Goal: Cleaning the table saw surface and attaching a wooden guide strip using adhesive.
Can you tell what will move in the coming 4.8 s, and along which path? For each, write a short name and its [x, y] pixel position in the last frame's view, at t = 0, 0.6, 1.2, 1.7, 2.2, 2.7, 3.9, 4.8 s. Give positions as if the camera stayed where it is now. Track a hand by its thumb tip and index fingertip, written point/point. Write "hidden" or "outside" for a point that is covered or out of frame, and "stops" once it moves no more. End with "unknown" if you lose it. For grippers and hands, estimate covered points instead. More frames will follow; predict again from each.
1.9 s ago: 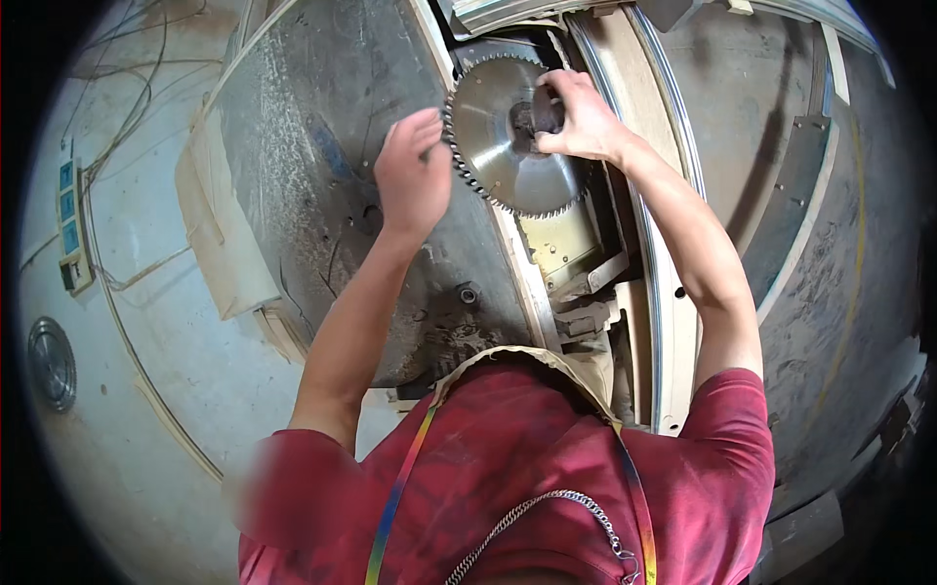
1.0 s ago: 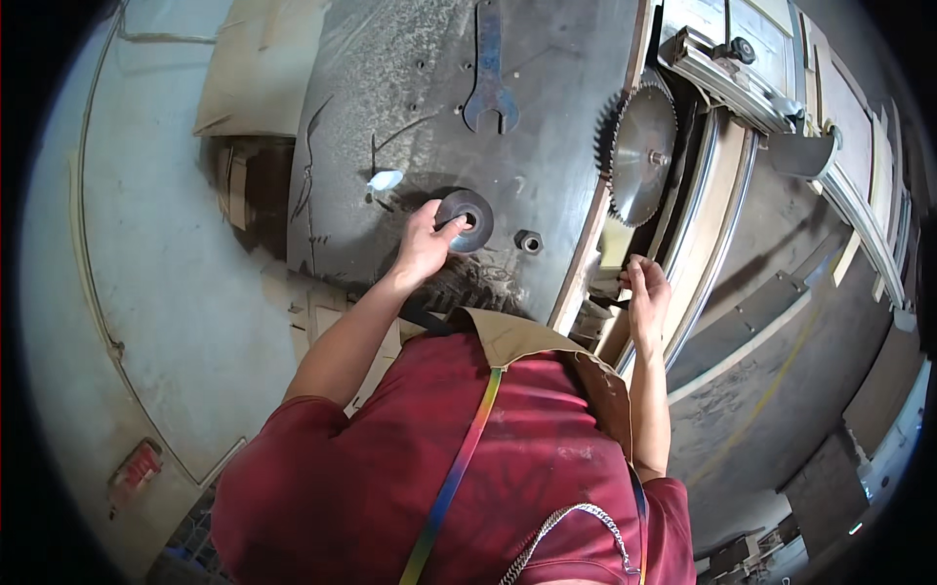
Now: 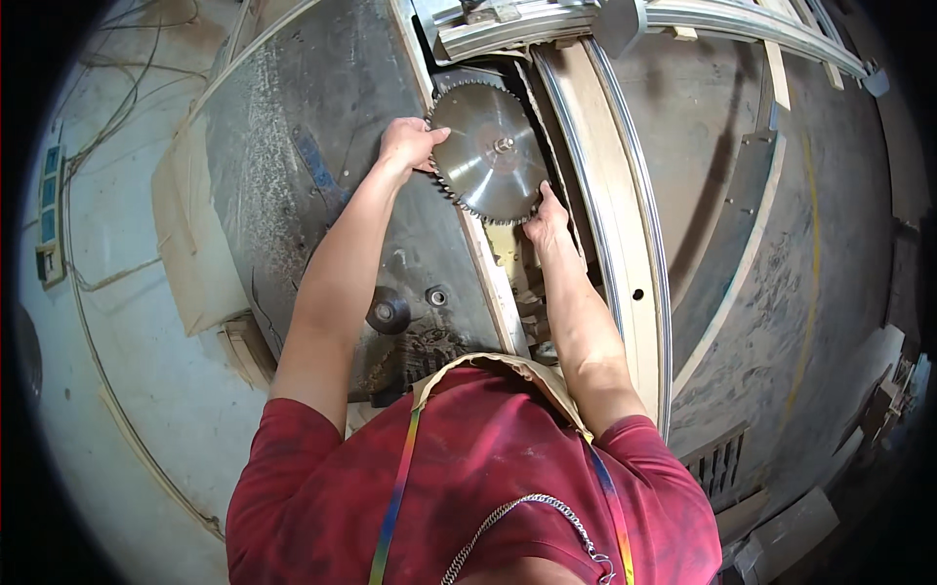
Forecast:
left hand: [457, 129]/[444, 144] [458, 127]/[436, 141] [453, 130]/[441, 142] [443, 119]/[430, 129] [440, 120]/[429, 132] [443, 122]/[430, 134] [431, 128]/[423, 138] [438, 127]/[428, 139]
right hand: [554, 184]/[544, 183] [547, 180]/[537, 182] [547, 185]/[535, 185] [544, 170]/[535, 169] [542, 171]/[534, 174] [541, 175]/[531, 178] [535, 172]/[526, 179] [539, 166]/[534, 177]

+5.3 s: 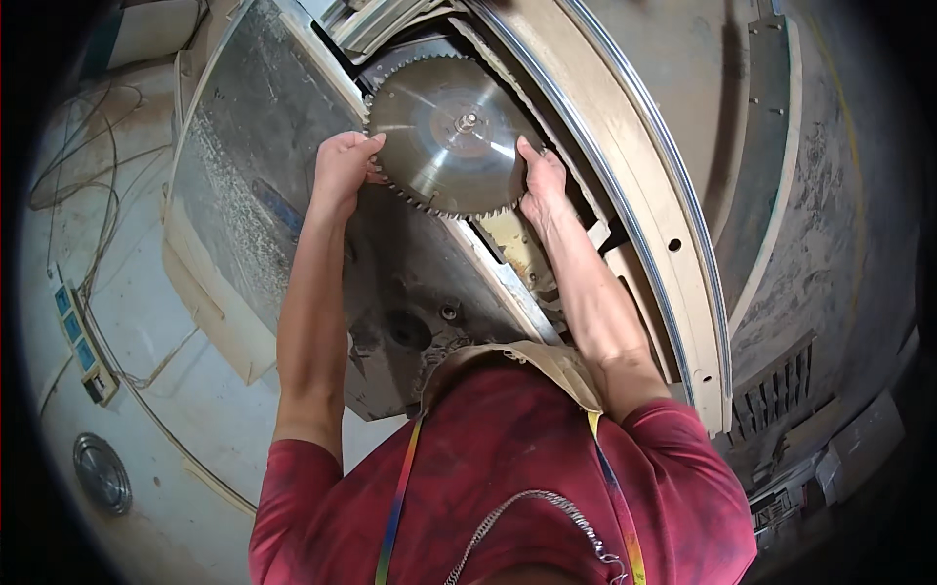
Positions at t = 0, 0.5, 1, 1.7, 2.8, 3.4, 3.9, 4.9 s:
left hand: [390, 140]/[382, 158] [388, 118]/[372, 128] [396, 87]/[375, 89] [399, 91]/[374, 88] [384, 132]/[369, 150] [397, 138]/[389, 152] [393, 136]/[386, 152] [389, 147]/[387, 159]

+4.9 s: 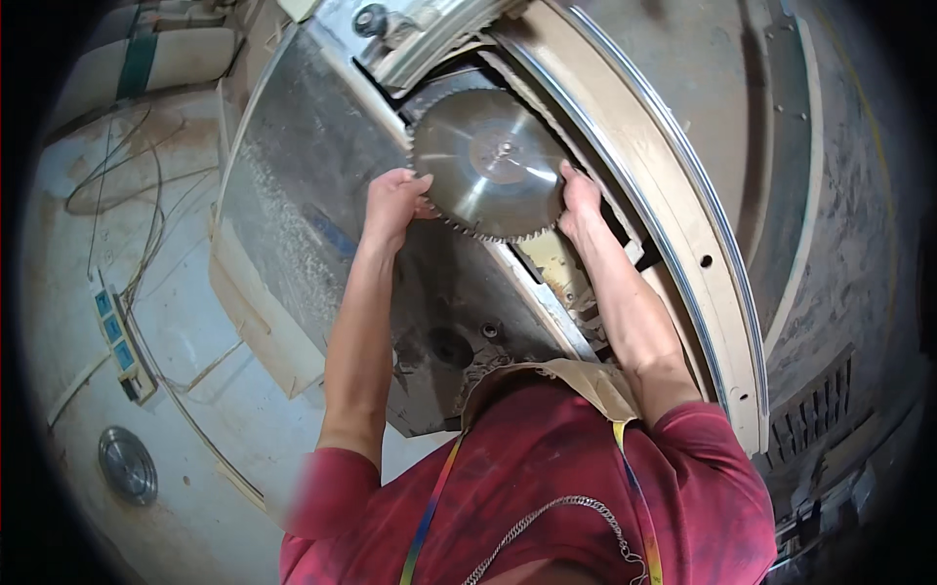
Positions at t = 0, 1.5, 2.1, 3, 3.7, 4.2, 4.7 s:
circular saw blade: [490, 162] [500, 162] [498, 165] [480, 155] [499, 159] [506, 165] [513, 158]
left hand: [440, 177]/[438, 188] [444, 170]/[439, 183] [447, 170]/[443, 188] [419, 166]/[423, 175] [446, 158]/[447, 176] [454, 162]/[450, 179] [467, 145]/[456, 163]
right hand: [571, 164]/[565, 168] [573, 167]/[569, 174] [577, 169]/[572, 172] [545, 170]/[544, 170] [569, 164]/[559, 164] [583, 168]/[569, 167] [592, 167]/[572, 166]

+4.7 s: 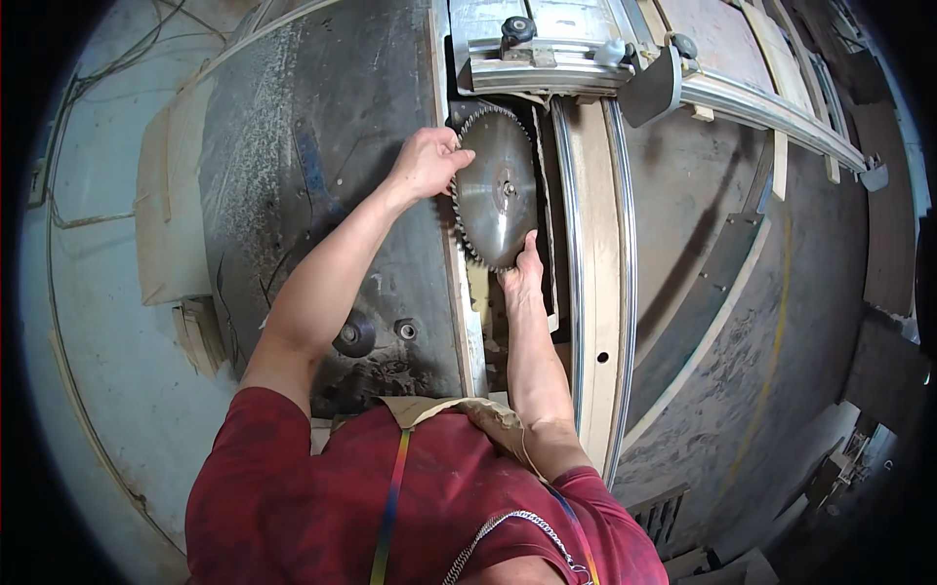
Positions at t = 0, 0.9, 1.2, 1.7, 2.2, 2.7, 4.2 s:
circular saw blade: [493, 187] [483, 269] [255, 169] [209, 224] [233, 228] [227, 232] [219, 235]
left hand: [479, 153]/[461, 160] [389, 334]/[393, 289] [146, 281]/[156, 252] [187, 275]/[190, 265] [220, 270]/[237, 286] [221, 267]/[226, 300] [456, 223]/[451, 171]
right hand: [542, 231]/[524, 222] [580, 312]/[567, 293] [530, 246]/[490, 214] [503, 284]/[510, 270] [469, 244]/[475, 224] [464, 248]/[474, 228] [460, 264]/[464, 244]

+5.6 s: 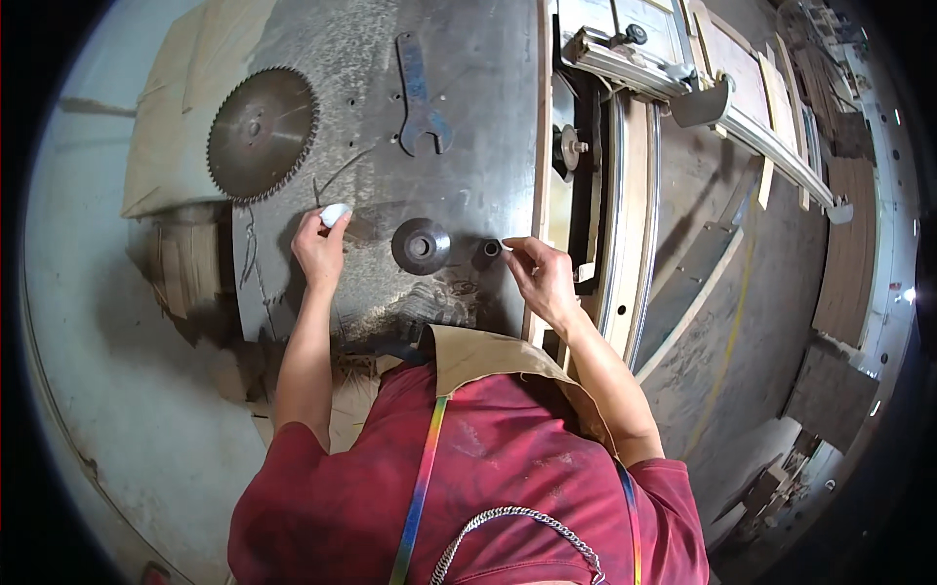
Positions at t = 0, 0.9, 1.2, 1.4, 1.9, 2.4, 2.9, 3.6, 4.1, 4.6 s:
small white glue bottle: [334, 215] [570, 198] [557, 176] [547, 166] [531, 135] [537, 125] [542, 145] [542, 176] [542, 191] [540, 204]
left hand: [358, 217]/[344, 208] [533, 204]/[549, 132] [528, 206]/[546, 130] stops
right hand: [514, 258]/[517, 243] [582, 205]/[587, 193] [576, 187]/[580, 173] [572, 179]/[575, 164] [559, 152]/[559, 148] [567, 146]/[566, 133] [570, 165]/[569, 139] [565, 190]/[568, 168] [571, 208]/[569, 183] [568, 225]/[568, 193]

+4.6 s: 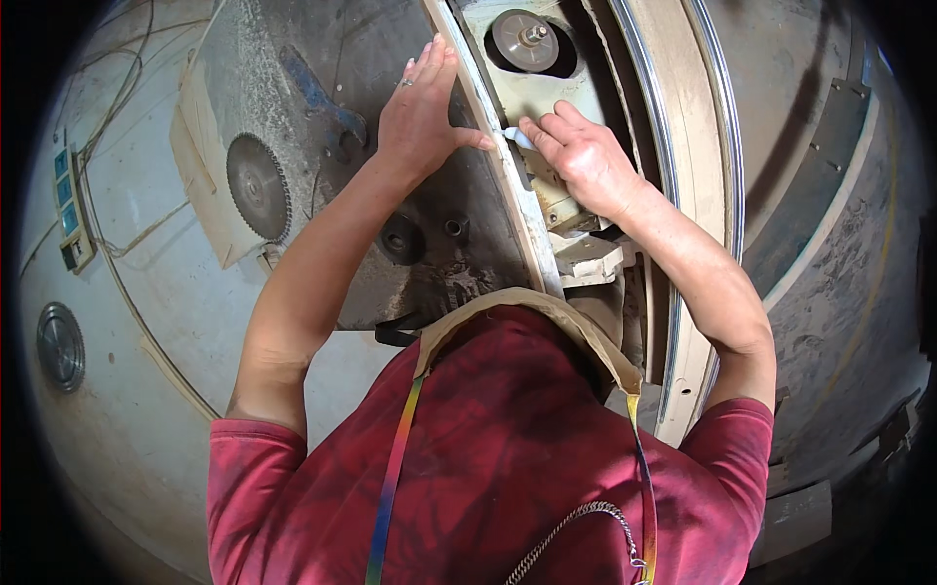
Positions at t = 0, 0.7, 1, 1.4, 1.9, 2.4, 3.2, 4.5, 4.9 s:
small white glue bottle: [520, 137] [525, 150] [533, 166] [537, 183] [543, 202] [550, 215] [463, 195] [519, 224] [520, 227]
left hand: [491, 139]/[460, 48] [491, 138]/[459, 47] [492, 139]/[459, 49] [492, 137]/[460, 48] [494, 133]/[461, 44] [496, 126]/[463, 40] [468, 114]/[462, 40] [514, 177]/[475, 70] [512, 176]/[477, 72]
right hand: [559, 156]/[534, 118] [562, 168]/[543, 135] [566, 185]/[547, 149] [570, 202]/[552, 168] [574, 218]/[558, 189] [577, 230]/[566, 203] [487, 206]/[485, 197] [521, 222]/[525, 211] [521, 223]/[525, 212]

